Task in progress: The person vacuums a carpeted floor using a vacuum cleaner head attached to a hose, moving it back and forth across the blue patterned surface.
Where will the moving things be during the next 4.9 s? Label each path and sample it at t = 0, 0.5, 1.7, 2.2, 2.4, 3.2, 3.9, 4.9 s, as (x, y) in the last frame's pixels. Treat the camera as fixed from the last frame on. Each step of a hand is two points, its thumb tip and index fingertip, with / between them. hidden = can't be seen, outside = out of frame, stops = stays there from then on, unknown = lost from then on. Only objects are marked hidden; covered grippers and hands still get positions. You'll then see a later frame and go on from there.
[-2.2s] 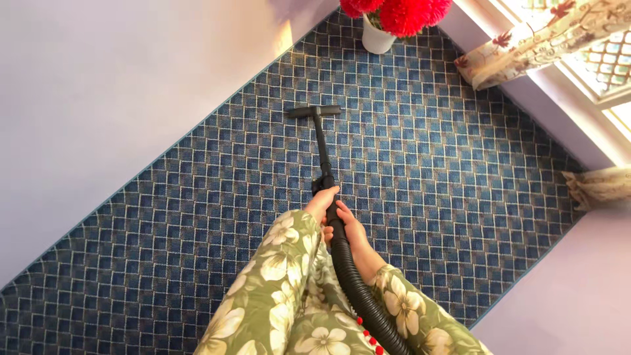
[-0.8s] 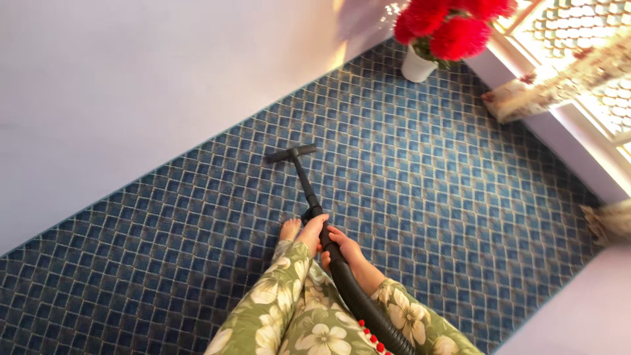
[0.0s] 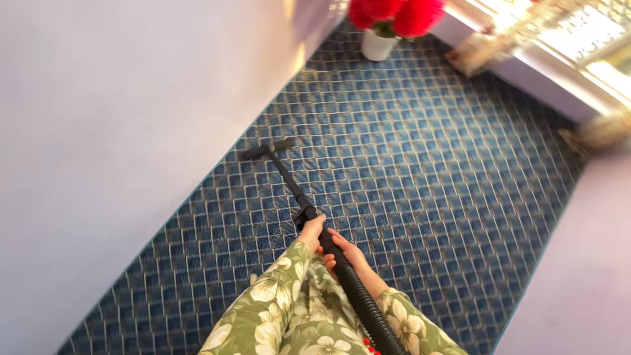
black vacuum wand with floor head and hose: (307, 207) (358, 303) (420, 287) (459, 322) (456, 322) (481, 307) (476, 314) (337, 321)
left hand: (323, 211)/(326, 222) (373, 311)/(370, 319) (421, 301)/(413, 309) (457, 340)/(437, 340) (452, 342)/(433, 344) (478, 326)/(467, 329) (476, 329)/(464, 335) (354, 322)/(353, 328)
right hand: (335, 235)/(327, 228) outside/(371, 347) (429, 344)/(426, 328) outside outside outside/(485, 346) outside outside

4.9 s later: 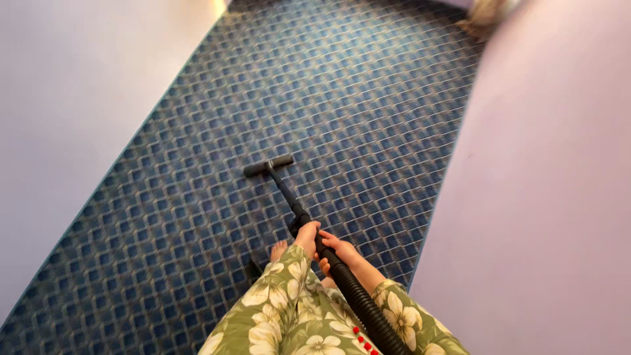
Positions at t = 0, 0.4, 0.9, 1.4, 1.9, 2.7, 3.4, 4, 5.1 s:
black vacuum wand with floor head and hose: (301, 214) (302, 197) (295, 177) (273, 191) (225, 241) (227, 222) (277, 231) (353, 259) (362, 248)
left hand: (320, 219)/(321, 227) (318, 206)/(320, 214) (311, 184)/(313, 193) (292, 200)/(293, 208) (253, 245)/(257, 253) (250, 229)/(256, 239) (303, 241)/(302, 247) (367, 271)/(364, 280) (373, 265)/(366, 269)
right hand: (324, 238)/(318, 231) (327, 216)/(320, 211) (317, 199)/(312, 195) (289, 213)/(286, 207) (246, 268)/(241, 259) (244, 250)/(242, 241) (296, 263)/(280, 270) (359, 299)/(357, 288) (374, 296)/(374, 282)

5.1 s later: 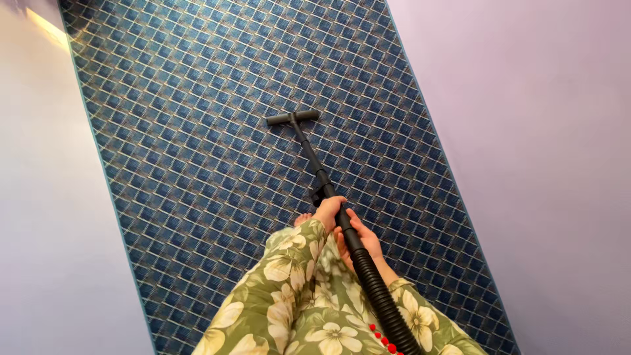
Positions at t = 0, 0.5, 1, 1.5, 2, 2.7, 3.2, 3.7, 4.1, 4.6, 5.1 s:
black vacuum wand with floor head and hose: (326, 187) (348, 196) (332, 175) (323, 178) (359, 198) (395, 192) (410, 189) (389, 177) (357, 234) (315, 277) (281, 256)
left hand: (344, 197)/(341, 203) (373, 203)/(375, 211) (349, 185)/(347, 192) (344, 181)/(343, 188) (375, 199)/(375, 206) (418, 196)/(420, 202) (438, 182)/(437, 186) (413, 178)/(414, 183) (370, 225)/(365, 225) (330, 257)/(336, 266) (294, 237)/(303, 246)
right hand: (354, 220)/(349, 209) (383, 223)/(377, 218) (360, 202)/(353, 198) (347, 198)/(332, 205) (390, 215)/(376, 224) (441, 208)/(432, 209) (457, 178)/(447, 180) (436, 188)/(426, 191) (390, 237)/(383, 242) (347, 284)/(337, 280) (313, 266)/(304, 266)

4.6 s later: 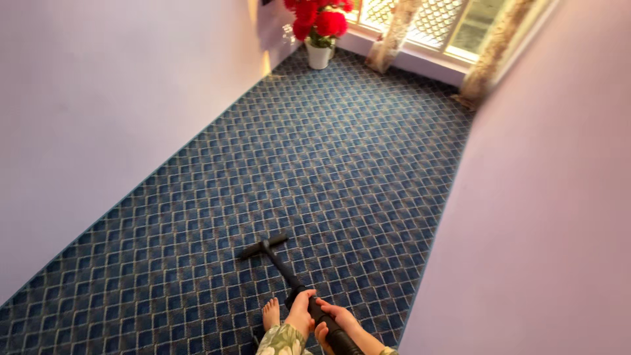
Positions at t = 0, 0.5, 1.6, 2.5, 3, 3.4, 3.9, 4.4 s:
black vacuum wand with floor head and hose: (297, 286) (284, 248) (279, 254) (257, 218) (257, 236) (260, 246) (258, 234) (241, 215)
left hand: (317, 283)/(317, 292) (300, 246)/(302, 258) (291, 252)/(301, 262) (269, 221)/(276, 231) (269, 236)/(276, 247) (273, 244)/(278, 256) (273, 236)/(278, 248) (257, 221)/(262, 233)
right hand: (321, 304)/(314, 298) (307, 266)/(299, 263) (302, 267)/(296, 263) (284, 232)/(277, 229) (280, 249)/(274, 246) (284, 263)/(277, 259) (284, 253)/(278, 249) (267, 232)/(261, 227)

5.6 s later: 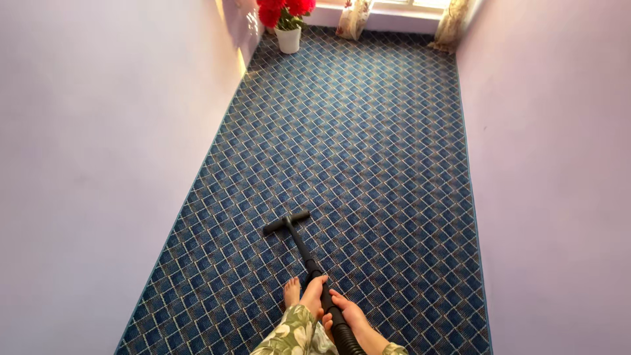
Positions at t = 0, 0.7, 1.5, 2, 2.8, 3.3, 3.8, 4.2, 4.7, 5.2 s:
black vacuum wand with floor head and hose: (314, 269) (301, 241) (352, 263) (356, 252) (357, 231) (387, 257) (393, 254) (393, 236) (399, 235) (414, 260)
left hand: (328, 273)/(332, 285) (317, 244)/(320, 255) (365, 270)/(362, 281) (367, 262)/(365, 273) (364, 244)/(364, 255) (401, 270)/(402, 283) (404, 265)/(400, 272) (404, 247)/(402, 258) (410, 246)/(409, 254) (434, 274)/(430, 277)
right hand: (335, 298)/(329, 291) (323, 269)/(317, 263) (368, 293)/(364, 286) (371, 282)/(366, 274) (375, 258)/(369, 251) (407, 287)/(402, 281) (406, 286)/(402, 280) (409, 267)/(403, 260) (418, 264)/(411, 257) (440, 298)/(435, 288)

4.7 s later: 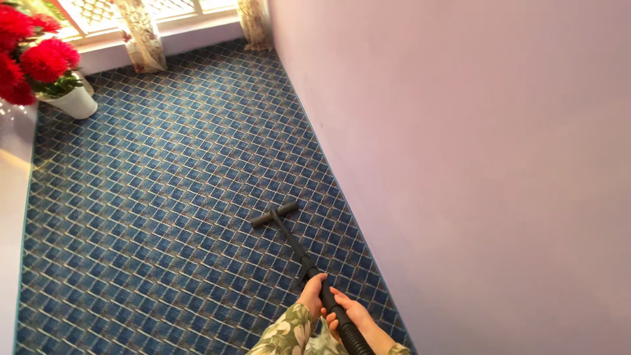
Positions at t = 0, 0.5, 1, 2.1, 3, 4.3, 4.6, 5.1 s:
black vacuum wand with floor head and hose: (311, 268) (334, 288) (339, 273) (325, 269) (318, 269) (323, 255) (328, 256) (320, 245)
left hand: (327, 269)/(329, 279) (357, 289)/(354, 295) (363, 274)/(362, 282) (339, 265)/(342, 276) (340, 267)/(344, 275) (343, 260)/(345, 272) (348, 259)/(349, 271) (337, 246)/(337, 258)
right hand: (337, 295)/(329, 289) (370, 316)/(362, 306) (361, 294)/(361, 287) (354, 288)/(347, 280) (344, 293)/(340, 286) (346, 278)/(344, 272) (350, 278)/(348, 272) (338, 269)/(336, 262)

